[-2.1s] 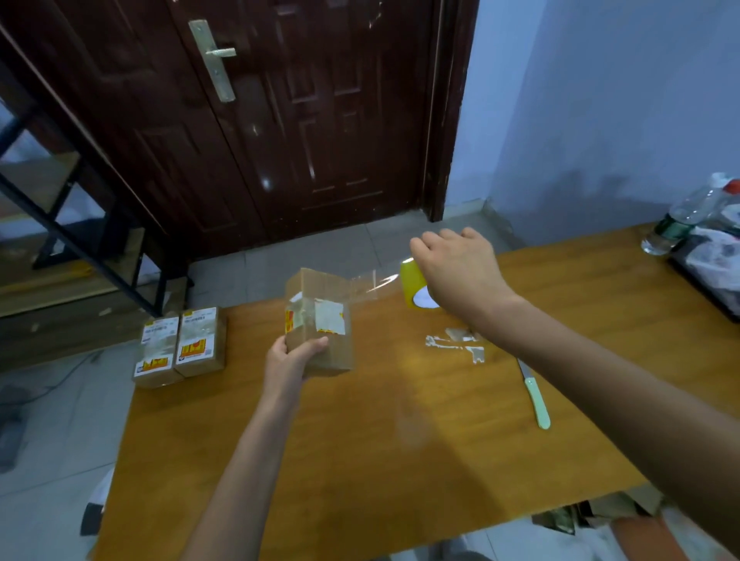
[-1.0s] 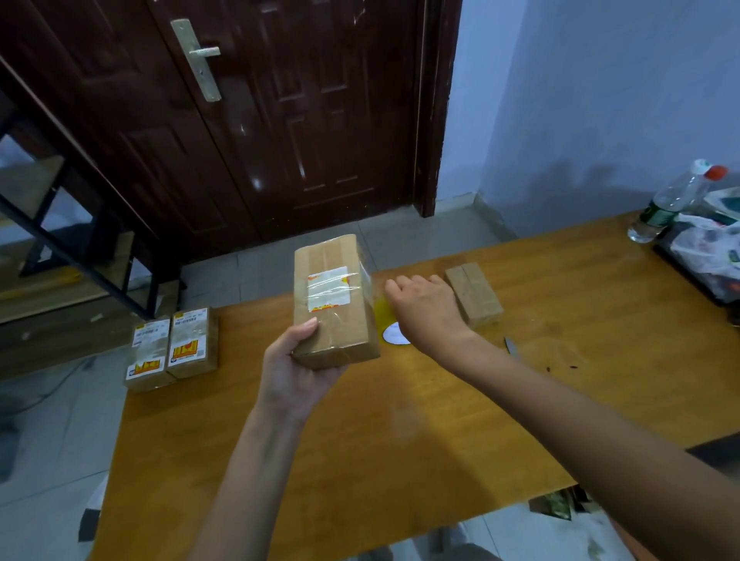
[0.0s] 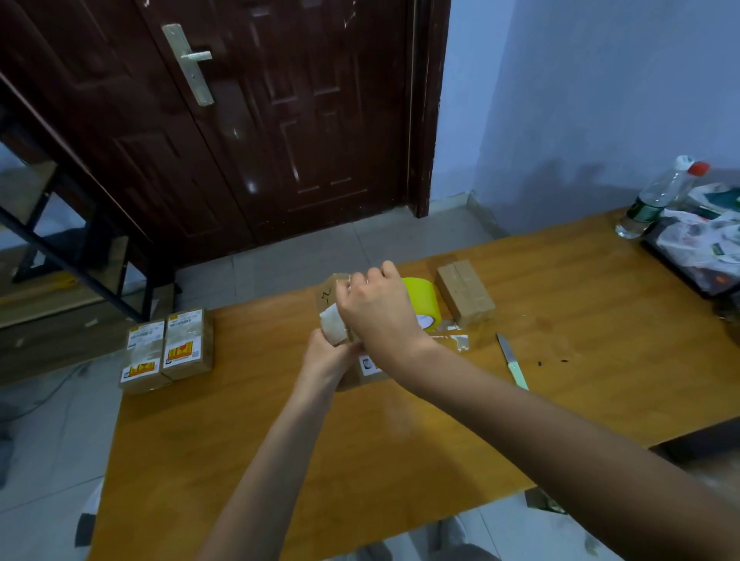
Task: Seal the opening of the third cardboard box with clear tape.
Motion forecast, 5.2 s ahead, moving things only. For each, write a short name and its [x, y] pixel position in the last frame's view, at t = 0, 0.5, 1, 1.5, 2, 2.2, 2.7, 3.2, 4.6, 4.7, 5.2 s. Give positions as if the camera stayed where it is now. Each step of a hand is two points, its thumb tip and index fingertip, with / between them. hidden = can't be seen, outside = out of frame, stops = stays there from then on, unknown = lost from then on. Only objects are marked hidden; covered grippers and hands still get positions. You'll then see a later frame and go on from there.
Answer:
cardboard box with shipping label: [345, 330] [342, 323] [322, 308] [323, 310] [333, 310] [344, 308] [358, 326] [356, 336] [349, 310] [353, 309] [361, 312]
yellow roll of clear tape: [421, 304] [372, 291] [406, 286] [392, 302] [377, 310] [379, 298] [448, 309] [377, 308] [406, 319] [403, 320] [446, 305]
left hand: [374, 345]/[360, 334] [353, 332]/[344, 322] [327, 320]/[325, 307] [316, 322]/[331, 302] [316, 321]/[337, 300] [328, 324]/[353, 301] [330, 340]/[336, 333] [374, 348]/[366, 338] [345, 333]/[363, 304] [345, 331]/[369, 303] [344, 332]/[353, 324]
right hand: [366, 309]/[362, 310] [400, 284]/[396, 274] [454, 282]/[428, 272] [436, 290]/[411, 283] [389, 304]/[382, 291] [386, 296]/[385, 284] [397, 313]/[389, 287] [387, 319]/[381, 278] [426, 333]/[424, 314] [432, 314]/[421, 311] [425, 298]/[409, 293]

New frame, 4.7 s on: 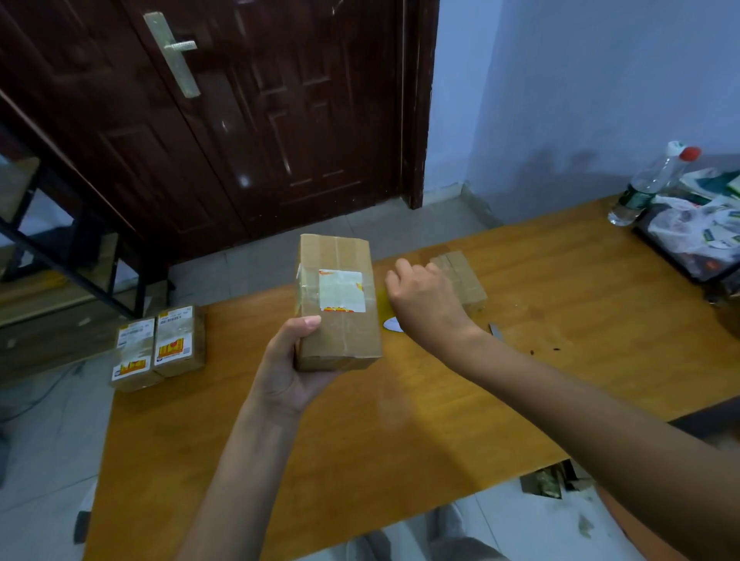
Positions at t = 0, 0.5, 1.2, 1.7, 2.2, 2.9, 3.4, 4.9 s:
cardboard box with shipping label: [338, 302] [349, 305] [331, 325] [346, 406] [351, 410] [335, 421] [323, 418] [326, 420]
yellow roll of clear tape: [392, 312] [434, 296] [400, 313] [408, 379] [411, 390] [443, 371] [451, 368] [427, 370]
knife with mint green handle: [495, 332] [495, 332] [495, 332] [495, 332] [495, 332] [495, 332] [495, 332] [347, 413]
left hand: [329, 325]/[355, 296] [332, 325]/[341, 317] [329, 331]/[342, 319] [347, 412]/[343, 412] [342, 393]/[320, 382] [332, 374]/[329, 386] [318, 376]/[314, 372] [319, 384]/[313, 381]
right hand: [421, 305]/[410, 303] [413, 289]/[397, 285] [433, 314]/[426, 297] [446, 384]/[426, 374] [430, 396]/[421, 373] [473, 381]/[457, 359] [467, 388]/[460, 350] [353, 437]/[358, 443]

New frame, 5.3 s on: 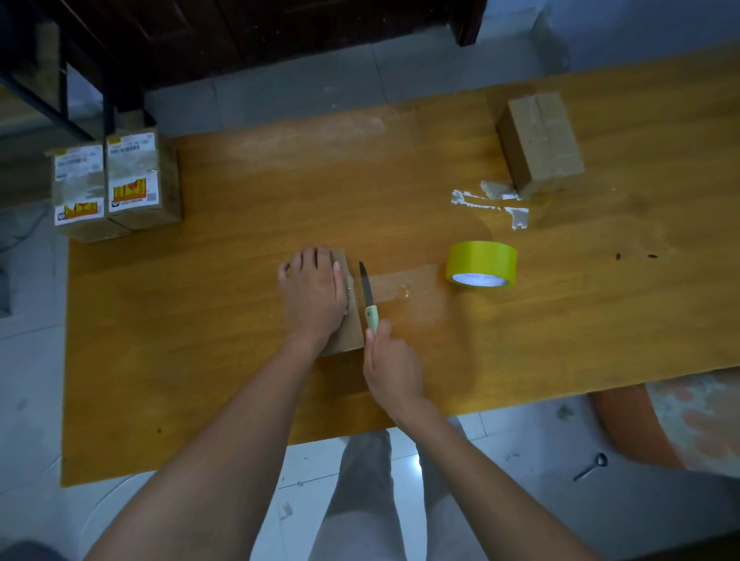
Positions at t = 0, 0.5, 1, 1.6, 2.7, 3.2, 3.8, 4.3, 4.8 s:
cardboard box with shipping label: [340, 308] [341, 307] [341, 306] [341, 307] [342, 306] [341, 306] [337, 307] [334, 304] [432, 230]
knife with mint green handle: [370, 305] [373, 314] [371, 304] [389, 312] [372, 315] [379, 311] [591, 249] [577, 260] [576, 270]
left hand: [333, 263]/[325, 256] [332, 264]/[324, 259] [333, 263]/[325, 258] [332, 264]/[324, 259] [333, 263]/[325, 257] [332, 264]/[325, 258] [334, 262]/[328, 254] [353, 274]/[295, 261] [414, 182]/[374, 164]
right hand: [368, 330]/[373, 337] [370, 341]/[375, 345] [370, 330]/[377, 336] [384, 342]/[393, 348] [370, 341]/[378, 344] [377, 336]/[383, 344] [591, 270]/[600, 268] [579, 279]/[602, 279] [440, 198]/[428, 204]

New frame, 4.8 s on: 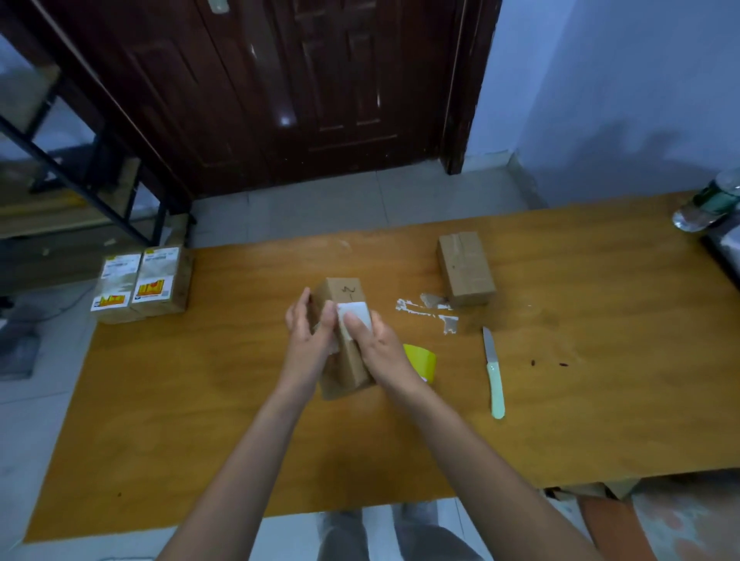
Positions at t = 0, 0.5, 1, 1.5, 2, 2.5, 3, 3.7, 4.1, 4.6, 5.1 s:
cardboard box with shipping label: [343, 335] [357, 328] [373, 335] [350, 341] [326, 343] [307, 348] [304, 358] [312, 339] [322, 317] stops
left hand: [328, 302]/[311, 287] [346, 312]/[357, 313] [339, 314]/[354, 325] [321, 324]/[334, 331] [316, 339]/[320, 322] [290, 344]/[297, 321] [285, 352]/[293, 333] [277, 321]/[288, 327] [285, 299]/[324, 301] [283, 299]/[307, 296] [282, 296]/[286, 295]
right hand: [344, 315]/[342, 317] [373, 298]/[371, 307] [393, 310]/[385, 323] [355, 319]/[366, 342] [325, 330]/[326, 332] [317, 340]/[309, 331] [317, 353]/[309, 338] [332, 311]/[315, 328] [348, 290]/[326, 301] [348, 286]/[364, 277] [331, 309]/[332, 307]

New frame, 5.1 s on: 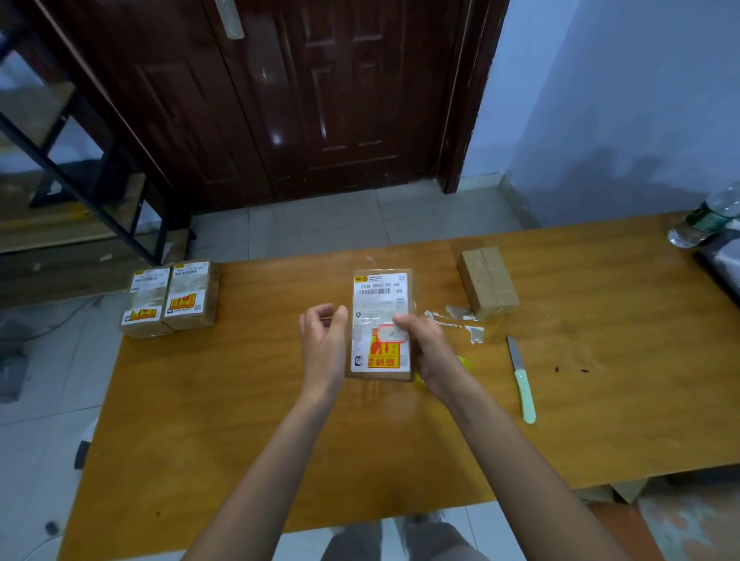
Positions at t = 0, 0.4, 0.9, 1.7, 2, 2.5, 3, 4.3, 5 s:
cardboard box with shipping label: [382, 324] [372, 337] [373, 347] [376, 364] [390, 365] [433, 373] [446, 310] [367, 336] [150, 357]
left hand: [341, 307]/[341, 306] [362, 312]/[361, 322] [368, 323]/[362, 327] [378, 356]/[370, 341] [368, 371]/[379, 337] [412, 325]/[378, 292] [428, 328]/[430, 329] [351, 351]/[339, 332] [118, 360]/[118, 364]
right hand: [389, 319]/[384, 317] [379, 315]/[384, 322] [375, 324]/[380, 345] [380, 353]/[377, 347] [405, 359]/[393, 345] [437, 350]/[425, 323] [501, 300]/[506, 279] [391, 340]/[389, 335] [171, 359]/[196, 347]

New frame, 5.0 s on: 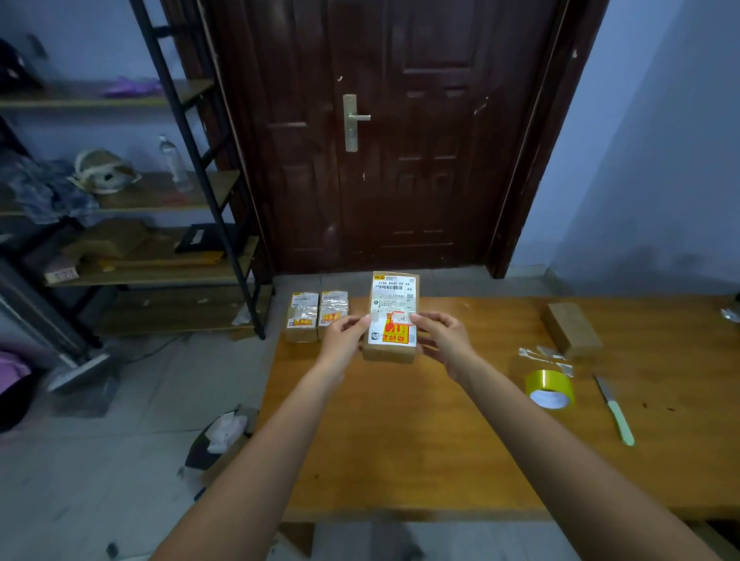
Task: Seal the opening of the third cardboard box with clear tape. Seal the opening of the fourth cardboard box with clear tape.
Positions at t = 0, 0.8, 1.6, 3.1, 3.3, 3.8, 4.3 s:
cardboard box with shipping label: [392, 316] [370, 303] [365, 312] stops
left hand: [369, 316]/[368, 319] [333, 303]/[334, 305] [335, 292]/[337, 291] [593, 326]/[594, 323] [581, 315]/[579, 312] [555, 325]/[539, 328] [559, 326]/[550, 327]
right hand: [408, 316]/[414, 316] [381, 304]/[385, 305] [385, 289]/[394, 290] [664, 332]/[663, 328] [651, 325]/[649, 321] [594, 321]/[596, 319] [579, 324]/[576, 322]

